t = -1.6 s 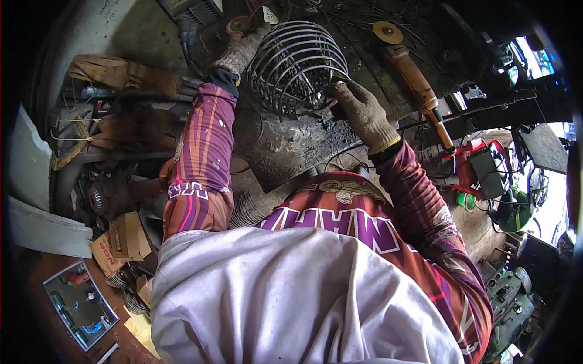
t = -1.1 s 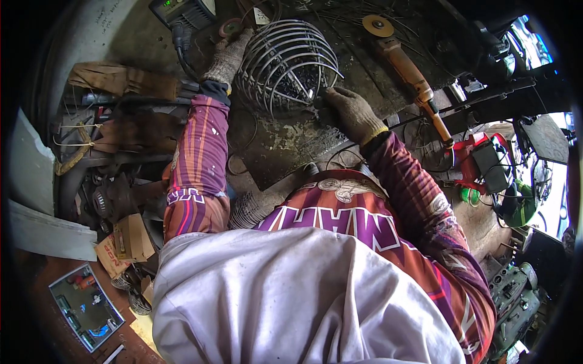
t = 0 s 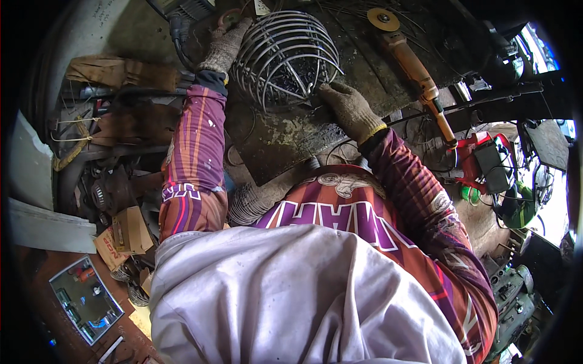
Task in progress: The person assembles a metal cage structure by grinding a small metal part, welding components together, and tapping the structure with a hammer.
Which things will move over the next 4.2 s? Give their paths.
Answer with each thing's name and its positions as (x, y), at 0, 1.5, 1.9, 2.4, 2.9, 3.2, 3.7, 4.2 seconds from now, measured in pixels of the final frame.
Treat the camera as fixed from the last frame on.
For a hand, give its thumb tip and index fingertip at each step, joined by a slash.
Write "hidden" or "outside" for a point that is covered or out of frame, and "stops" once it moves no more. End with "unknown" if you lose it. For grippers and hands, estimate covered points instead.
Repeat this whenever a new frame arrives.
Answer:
C-shaped metal wire ring: (233, 15) (251, 110) (243, 113) (220, 121) (294, 80) (296, 75) stops
left hand: (248, 20)/(241, 24) (261, 138)/(248, 127) (253, 137)/(246, 129) (219, 134)/(210, 121) (271, 115)/(270, 103) (276, 108)/(277, 101) (288, 111)/(279, 105) (285, 109)/(282, 106)
right hand: (320, 87)/(313, 92) (364, 94)/(359, 86) (367, 95)/(361, 87) (364, 96)/(361, 85) (343, 97)/(333, 96) (332, 93)/(328, 96) (328, 90)/(327, 96) (328, 90)/(328, 96)

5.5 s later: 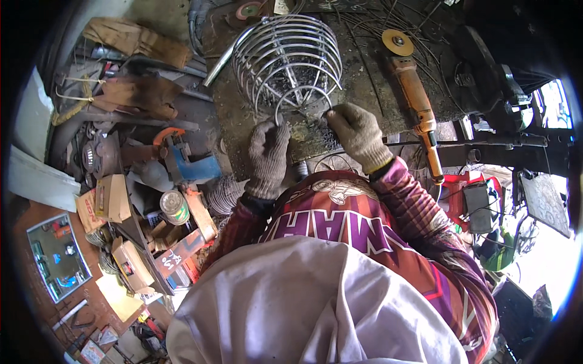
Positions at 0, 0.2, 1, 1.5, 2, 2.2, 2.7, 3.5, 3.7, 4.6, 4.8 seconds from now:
C-shaped metal wire ring: (303, 90) (304, 110) (289, 121) (285, 123) (286, 124) (286, 123) stops
left hand: (285, 129)/(279, 119) (281, 144)/(278, 139) (270, 145)/(258, 137) (268, 146)/(254, 137) (268, 147)/(256, 137) (267, 146)/(257, 136) (274, 144)/(259, 133) (272, 147)/(263, 136) stops
right hand: (329, 115)/(331, 118) (331, 143)/(332, 139) (346, 118)/(346, 110) stops

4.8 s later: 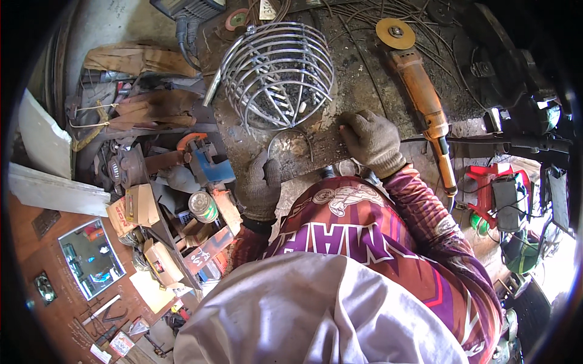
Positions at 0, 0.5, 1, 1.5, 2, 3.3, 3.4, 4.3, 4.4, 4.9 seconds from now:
C-shaped metal wire ring: (291, 132) (290, 136) (290, 138) (290, 140) (289, 137) (288, 133) (288, 133) (283, 142) (283, 143) (279, 149)
thin straight metal rod: (365, 66) (365, 66) (365, 66) (365, 66) (365, 66) (365, 66) (353, 51) (263, 144) (212, 143) (222, 31)
left hand: (273, 161)/(264, 151) (270, 163)/(261, 154) (269, 163)/(260, 154) (270, 164)/(263, 157) (272, 161)/(267, 152) (269, 163)/(259, 152) (269, 162)/(258, 151) (274, 145)/(273, 129) (219, 148)/(225, 130) (230, 44)/(231, 44)
right hand: (346, 129)/(345, 120) (345, 132)/(343, 123) (342, 134)/(344, 125) (346, 133)/(343, 122) (349, 130)/(344, 121) (383, 102)/(385, 91) (385, 103)/(386, 92) (349, 171)/(340, 146) (354, 148)/(346, 132) (326, 97)/(315, 101)

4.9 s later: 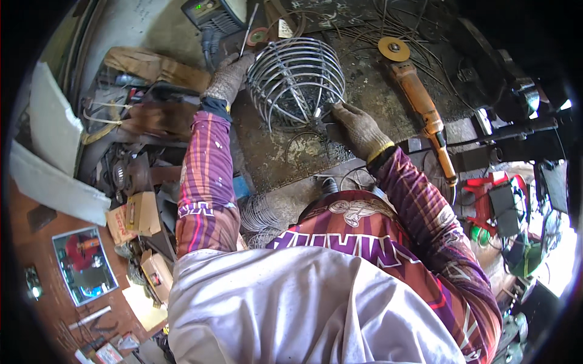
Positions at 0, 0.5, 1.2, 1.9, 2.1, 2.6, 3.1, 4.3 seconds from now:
domed metal wire cage: (296, 82) (310, 88) (366, 146) (361, 147) (362, 145) (359, 144) (358, 143) (352, 142)
thin straight metal rod: (244, 44) (239, 42) (319, 97) (284, 156) (284, 146) (275, 142) (269, 149) (308, 178)
left hand: (251, 55)/(250, 57) (245, 48)/(242, 48) (321, 112)/(308, 105) (297, 168)/(296, 164) (291, 164)/(281, 159) (278, 158)/(262, 151) (275, 160)/(258, 154) (320, 187)/(320, 182)
right hand: (336, 104)/(326, 109) (363, 120)/(344, 122) (402, 171)/(390, 171) (403, 171)/(394, 168) (406, 173)/(397, 172) (403, 175)/(393, 173) (405, 171)/(395, 169) (390, 173)/(378, 174)

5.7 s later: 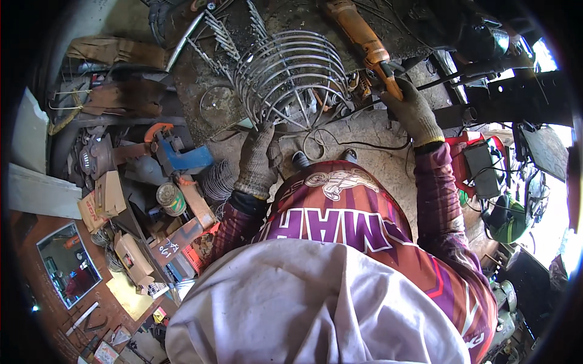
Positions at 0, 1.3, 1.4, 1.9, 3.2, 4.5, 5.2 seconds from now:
left hand: (268, 127)/(269, 126) (268, 127)/(270, 125) (269, 126)/(271, 125) (269, 126)/(270, 126) (254, 132)/(261, 131) (275, 127)/(275, 121) (281, 123)/(282, 121)
right hand: (383, 94)/(392, 83) (389, 76)/(389, 68) (390, 74)/(391, 66) (368, 112)/(372, 95) (383, 173)/(384, 177) (390, 153)/(390, 158) (393, 147)/(392, 150)

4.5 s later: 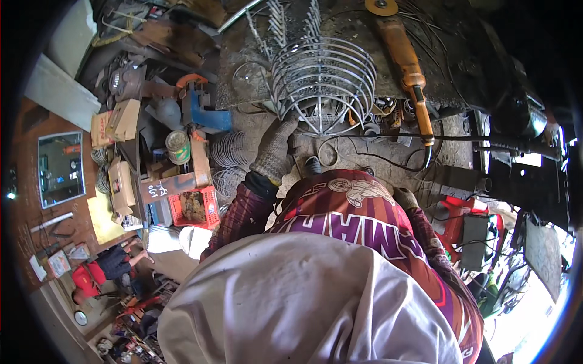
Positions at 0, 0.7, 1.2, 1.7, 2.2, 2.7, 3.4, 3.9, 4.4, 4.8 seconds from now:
thin straight metal rod: hidden hidden hidden hidden hidden hidden hidden (273, 122) (230, 64) hidden
left hand: (293, 119)/(295, 114) (298, 118)/(300, 116) (298, 115)/(300, 117) (294, 119)/(297, 123) (303, 117)/(307, 115) (296, 118)/(301, 115) (295, 117)/(301, 114) (283, 133)/(288, 123) (239, 74)/(239, 66) (241, 38)/(240, 33)
right hand: (392, 187)/(390, 192) (397, 183)/(396, 185) (395, 184)/(394, 186) (394, 179)/(393, 186) (391, 178)/(393, 174) (379, 139)/(365, 140) (371, 122)/(356, 127) stops

